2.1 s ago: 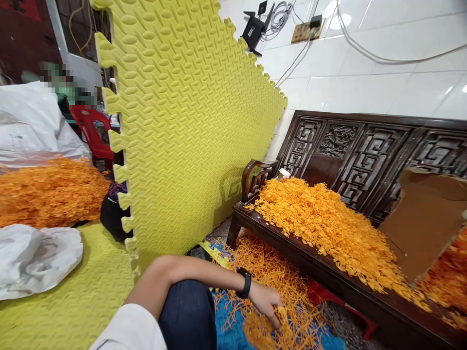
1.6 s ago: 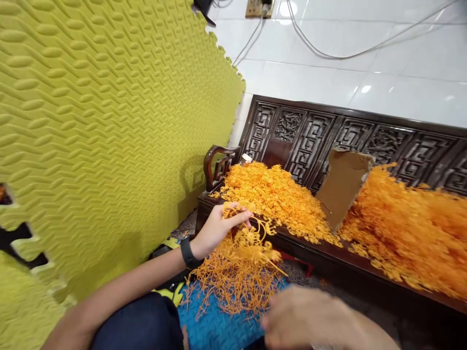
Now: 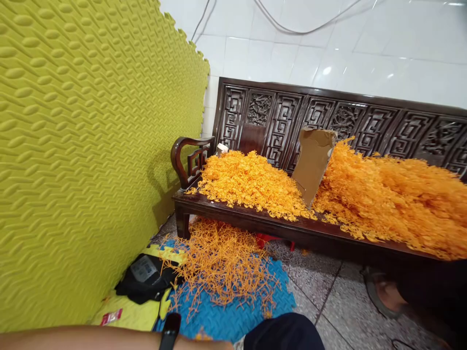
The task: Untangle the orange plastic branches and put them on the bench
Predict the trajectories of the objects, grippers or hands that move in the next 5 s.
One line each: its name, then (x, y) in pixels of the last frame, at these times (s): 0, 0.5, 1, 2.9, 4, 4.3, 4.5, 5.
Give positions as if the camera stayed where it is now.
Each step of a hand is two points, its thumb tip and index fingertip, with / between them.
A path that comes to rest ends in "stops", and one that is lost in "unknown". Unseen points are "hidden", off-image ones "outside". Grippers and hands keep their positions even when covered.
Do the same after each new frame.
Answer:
tangled bunch of orange plastic branches: hidden hidden hidden (214, 253) (217, 259) (214, 263) (207, 271) (211, 266)
small orange plastic sprig: hidden hidden hidden hidden (249, 220) (307, 200) hidden hidden

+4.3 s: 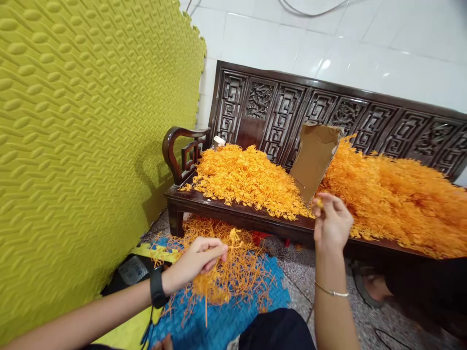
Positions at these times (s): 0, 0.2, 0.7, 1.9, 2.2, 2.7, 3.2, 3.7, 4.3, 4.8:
tangled bunch of orange plastic branches: (216, 275) (207, 283) (211, 277) (191, 304) (199, 289) (205, 269) (217, 265) (212, 270) (214, 262) (209, 283)
left hand: (230, 244)/(224, 262) (226, 248)/(222, 264) (228, 246)/(227, 261) (225, 260)/(215, 280) (222, 249)/(218, 261) (217, 235)/(221, 238) (225, 237)/(228, 234) (223, 237)/(221, 245) (210, 239)/(222, 224) (224, 243)/(219, 256)
right hand: (314, 197)/(311, 199) (255, 245)/(252, 243) (246, 184)/(245, 179) (296, 190)/(295, 192) (231, 272)/(238, 274) (242, 203)/(240, 206) (226, 232)/(224, 234) (226, 240)/(216, 230) (227, 230)/(228, 231) (225, 265)/(227, 258)

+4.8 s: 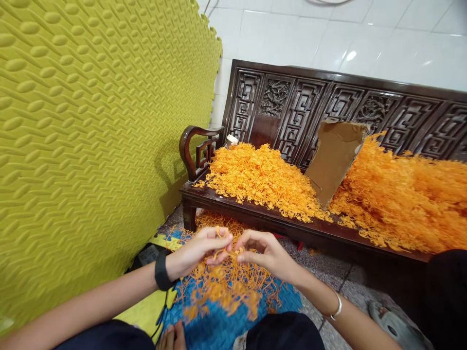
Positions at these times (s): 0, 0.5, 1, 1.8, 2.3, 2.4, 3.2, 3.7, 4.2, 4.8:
tangled bunch of orange plastic branches: (221, 274) (199, 278) (215, 263) (207, 266) (213, 255) (214, 259) (240, 258) (258, 283) (232, 328) outside
left hand: (236, 238)/(231, 249) (222, 244)/(209, 256) (217, 226)/(221, 224) (212, 217)/(214, 217) (211, 221)/(211, 221) (207, 219)/(209, 221) (226, 248)/(223, 211) (272, 277)/(270, 259) (281, 312)/(260, 312) outside
right hand: (237, 259)/(239, 253) (268, 283)/(270, 285) (250, 181)/(254, 174) (235, 265)/(228, 248) (229, 240)/(226, 227) (230, 235)/(227, 230) (252, 225)/(248, 219) (270, 278)/(273, 265) (271, 301)/(275, 291) outside

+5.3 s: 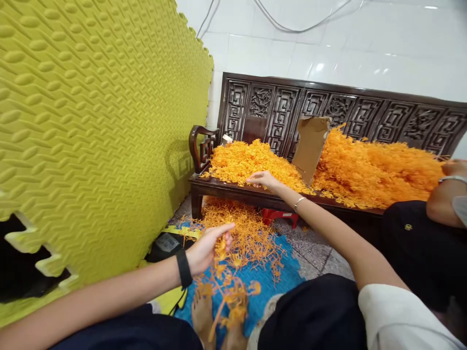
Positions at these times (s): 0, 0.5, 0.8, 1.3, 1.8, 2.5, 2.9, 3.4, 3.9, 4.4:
tangled bunch of orange plastic branches: (225, 277) (197, 246) (196, 245) (195, 284) (207, 240) (227, 235) (233, 224) (262, 246) (248, 242) (237, 224)
left hand: (237, 223)/(227, 240) (211, 211)/(210, 230) (208, 211)/(207, 224) (219, 216)/(221, 220) (216, 212)/(219, 218) (221, 207)/(230, 217) (248, 211)/(255, 215) (299, 254)/(292, 277) (262, 240)/(262, 238) (241, 215)/(243, 230)
right hand: (247, 182)/(248, 183) (246, 162)/(247, 160) (251, 159)/(249, 157) (228, 311)/(214, 296) (208, 235)/(206, 237) (245, 239)/(240, 238) (279, 230)/(272, 217) (289, 226)/(282, 217) (275, 221)/(267, 223) (246, 197)/(245, 198)

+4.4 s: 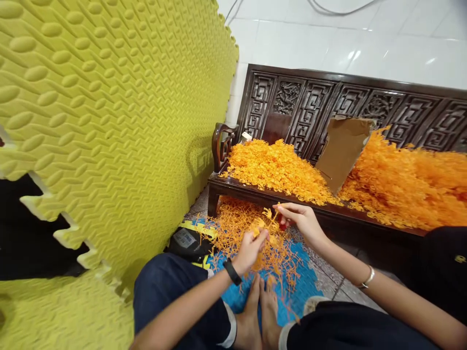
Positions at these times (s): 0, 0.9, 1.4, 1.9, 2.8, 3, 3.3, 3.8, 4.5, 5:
tangled bunch of orange plastic branches: (264, 236) (274, 204) (290, 188) (283, 192) (238, 220) (234, 216) (237, 208) (252, 207) (252, 216) (249, 212)
left hand: (271, 229)/(270, 243) (277, 195)/(275, 211) (295, 174)/(294, 186) (281, 179)/(280, 193) (238, 214)/(239, 227) (234, 208)/(236, 221) (242, 202)/(242, 216) (250, 202)/(250, 217) (250, 214)/(249, 231) (247, 213)/(246, 232)
right hand: (277, 209)/(273, 208) (288, 181)/(287, 183) (313, 155)/(311, 157) unknown

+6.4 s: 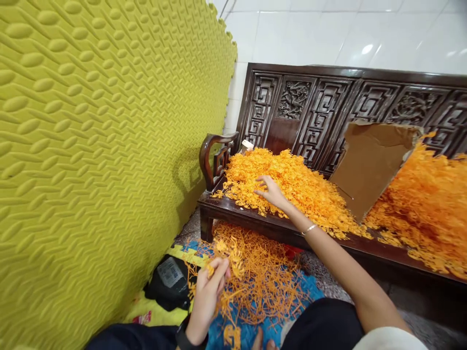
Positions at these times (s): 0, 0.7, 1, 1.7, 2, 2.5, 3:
tangled bunch of orange plastic branches: (228, 267) (239, 281) (246, 277) (239, 313) (232, 289) (218, 272) (219, 285)
left hand: (229, 259)/(228, 279) (248, 263)/(243, 285) (245, 261)/(244, 284) (245, 303)/(239, 332) (237, 265)/(233, 286) (227, 253)/(226, 270) (226, 264)/(225, 284)
right hand: (252, 187)/(255, 180) (249, 260)/(253, 256) (247, 232)/(254, 240) (405, 160)/(420, 158) (263, 194)/(270, 190) (240, 250)/(236, 247) (236, 252)/(242, 254)

